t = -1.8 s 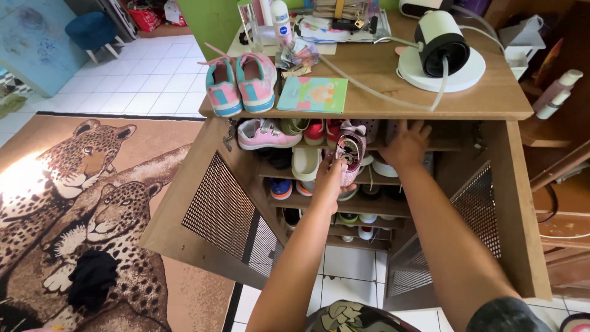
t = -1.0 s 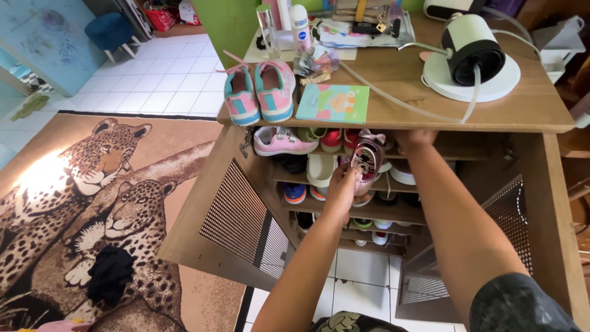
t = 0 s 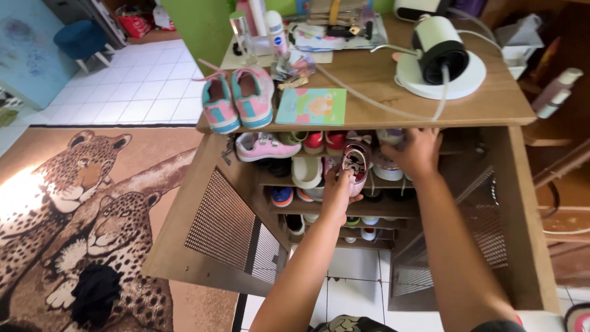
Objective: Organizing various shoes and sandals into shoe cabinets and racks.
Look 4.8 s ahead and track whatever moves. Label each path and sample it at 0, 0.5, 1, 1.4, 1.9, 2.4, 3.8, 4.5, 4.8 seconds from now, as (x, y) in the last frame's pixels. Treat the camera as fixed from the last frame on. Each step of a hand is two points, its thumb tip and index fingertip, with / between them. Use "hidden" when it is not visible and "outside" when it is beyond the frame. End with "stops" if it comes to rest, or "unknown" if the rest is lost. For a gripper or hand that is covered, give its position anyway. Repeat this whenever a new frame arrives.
pink shoe with bow: (356, 161) (359, 156) (362, 145) (357, 158) (337, 198) hidden hidden outside (492, 297)
pair of white and purple shoes: (392, 137) (401, 139) (405, 146) (410, 155) (381, 184) (364, 241) outside outside (587, 281)
left hand: (350, 171)/(347, 166) (365, 167)/(362, 162) (373, 144)/(365, 140) (362, 159)/(361, 157) (329, 187)/(336, 183) (304, 225)/(332, 212) outside outside (511, 311)/(490, 304)
right hand: (384, 151)/(397, 125) (391, 154)/(413, 117) (395, 165)/(413, 137) (398, 189)/(413, 161) (375, 227)/(388, 200) (364, 292)/(372, 253) outside outside (550, 315)/(559, 285)

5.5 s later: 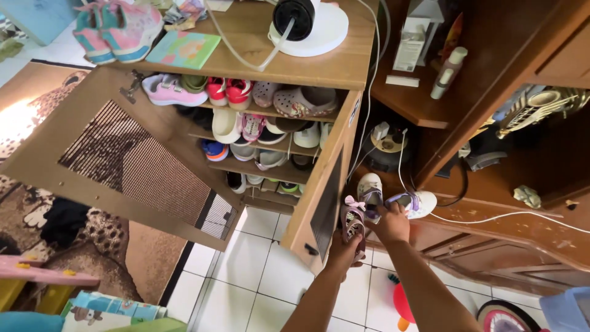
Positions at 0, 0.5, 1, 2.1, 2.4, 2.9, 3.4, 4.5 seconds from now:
pink shoe with bow: (353, 222) (351, 224) (352, 212) (384, 198) (386, 192) (209, 225) (143, 219) (169, 148)
pair of white and purple shoes: (392, 199) (383, 199) (376, 196) (361, 196) stops
left hand: (360, 235)/(353, 232) (360, 235)/(350, 229) (361, 224)/(352, 218) (379, 216)/(382, 209) (380, 215)/(391, 210) (194, 239)/(222, 234) (129, 231)/(156, 231) (155, 151)/(175, 156)
right hand: (366, 224)/(375, 209) (383, 219)/(377, 206) (383, 239)/(383, 222) (390, 215)/(397, 201) (404, 208)/(409, 185) (234, 260)/(235, 208) (157, 229)/(162, 204) (222, 98)/(235, 71)

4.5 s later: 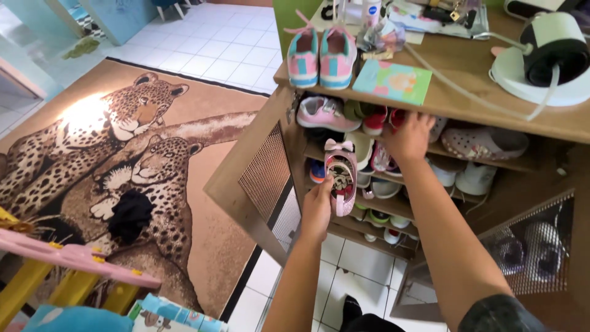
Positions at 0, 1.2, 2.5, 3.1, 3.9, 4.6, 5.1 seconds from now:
pink shoe with bow: (340, 175) (370, 176) (530, 212) outside (532, 267) (562, 270) outside
pair of lilac clogs: (478, 141) (432, 137) outside outside (538, 219) (536, 231) (536, 231)
left hand: (329, 178)/(341, 184) (358, 174)/(367, 181) (501, 213)/(510, 223) outside (532, 274)/(527, 282) (555, 277)/(552, 287) outside
right hand: (385, 125)/(413, 99) (425, 127)/(449, 103) outside outside (518, 232)/(528, 212) (572, 237)/(561, 232) outside

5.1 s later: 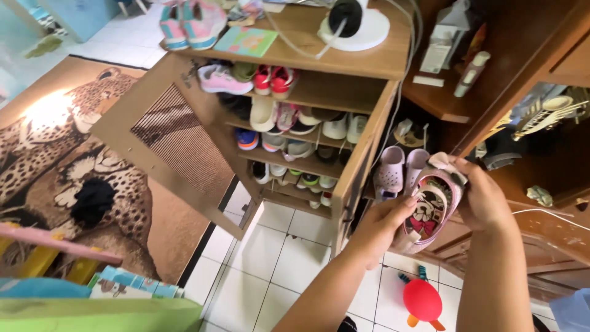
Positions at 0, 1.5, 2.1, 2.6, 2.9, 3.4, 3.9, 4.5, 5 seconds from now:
pink shoe with bow: (431, 203) (219, 237) (237, 216) (252, 208) (254, 194) (223, 159) (195, 124) (208, 112) (291, 101)
left hand: (410, 203)/(421, 208) (243, 245)/(246, 225) (250, 229)/(256, 214) (261, 221)/(266, 207) (263, 210)/(268, 196) (238, 181)/(249, 167) (213, 154)/(231, 144) (227, 128)/(247, 129) (261, 111)/(282, 119)
right hand: (462, 162)/(440, 159) (282, 239)/(277, 230) (288, 224)/(286, 219) (295, 219)/(294, 217) (301, 210)/(300, 208) (284, 169)/(284, 165) (268, 89)/(284, 65) (262, 103)/(272, 85) (332, 117)/(332, 118)

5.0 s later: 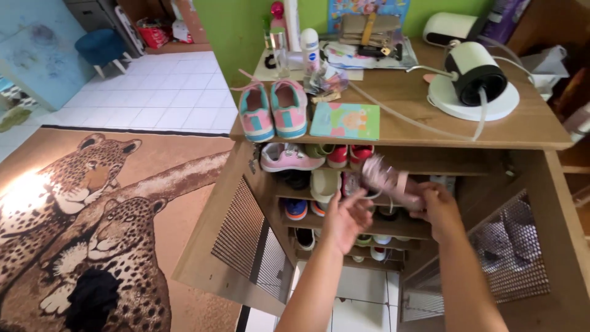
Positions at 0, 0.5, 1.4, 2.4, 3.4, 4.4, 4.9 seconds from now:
pink shoe with bow: (392, 184) (406, 155) (456, 157) stops
pair of red and white sneakers: (349, 155) (349, 155) (358, 156) (386, 165) (437, 189) outside outside
pair of green clogs: (317, 150) (318, 146) (324, 145) (378, 149) (368, 152) (446, 238) outside
left hand: (337, 191)/(363, 199) (334, 160)/(327, 139) (331, 154)/(327, 146) (418, 161)/(403, 142) (358, 170)/(368, 155) (468, 302)/(458, 278) outside
right hand: (422, 188)/(417, 187) (396, 158)/(418, 160) (353, 179)/(360, 158) (390, 199)/(394, 180) (431, 230)/(438, 215) outside outside

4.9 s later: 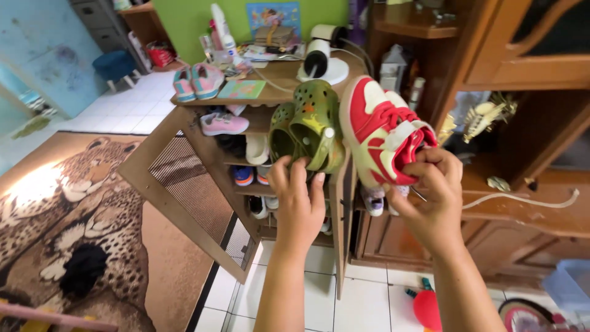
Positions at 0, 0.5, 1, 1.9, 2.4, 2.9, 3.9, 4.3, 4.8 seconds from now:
pair of red and white sneakers: (385, 132) (458, 128) (426, 162) (383, 164) stops
pair of green clogs: (307, 127) (399, 124) (398, 182) (374, 197) (374, 199) (376, 197) (435, 174) (445, 188) (439, 191)
left hand: (321, 176)/(307, 161) (405, 171)/(394, 153) (408, 208)/(399, 195) (383, 221)/(377, 211) (382, 222)/(375, 212) (385, 219)/(379, 208) (435, 192)/(437, 180) (441, 201)/(445, 192) (429, 210)/(435, 202)
right hand: (387, 186)/(405, 171) (449, 178)/(462, 162) (427, 188)/(432, 173) (386, 181)/(387, 165) (397, 173)/(395, 163) (400, 178)/(400, 163) (458, 186)/(453, 184) (461, 201)/(463, 203) (447, 207)/(455, 202)

